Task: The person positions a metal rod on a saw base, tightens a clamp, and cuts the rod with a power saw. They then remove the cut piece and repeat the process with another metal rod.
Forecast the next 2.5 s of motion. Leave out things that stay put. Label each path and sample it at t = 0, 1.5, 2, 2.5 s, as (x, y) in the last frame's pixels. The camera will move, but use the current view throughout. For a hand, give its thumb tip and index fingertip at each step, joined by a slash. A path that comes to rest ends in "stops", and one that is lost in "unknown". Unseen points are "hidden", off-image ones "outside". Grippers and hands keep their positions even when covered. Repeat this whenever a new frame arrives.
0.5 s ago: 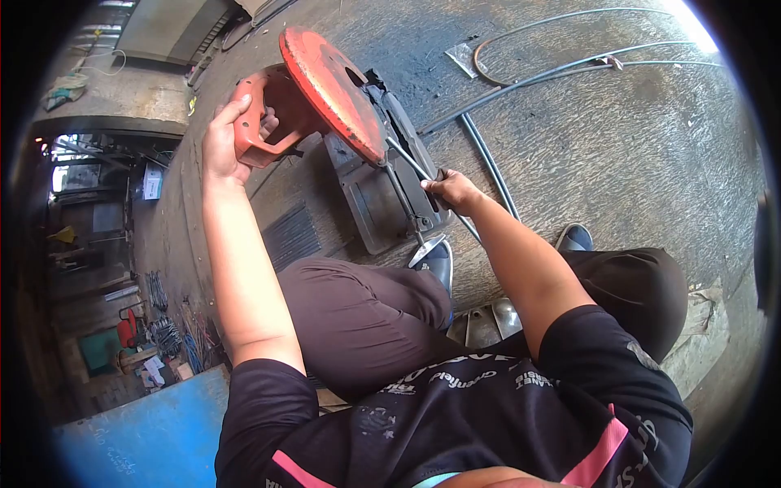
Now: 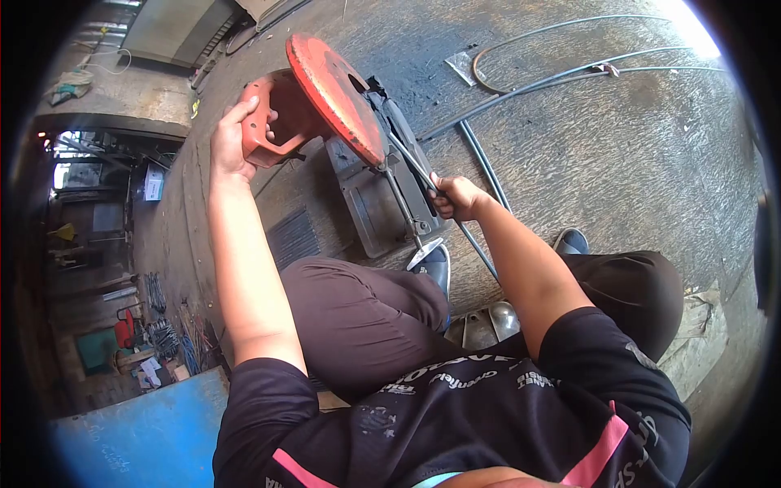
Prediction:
metal rod: (444, 201) (438, 199) (436, 194) (431, 188)
right hand: (432, 173)/(434, 196) (421, 178)/(422, 195) (419, 181)/(426, 188) (417, 184)/(430, 188)

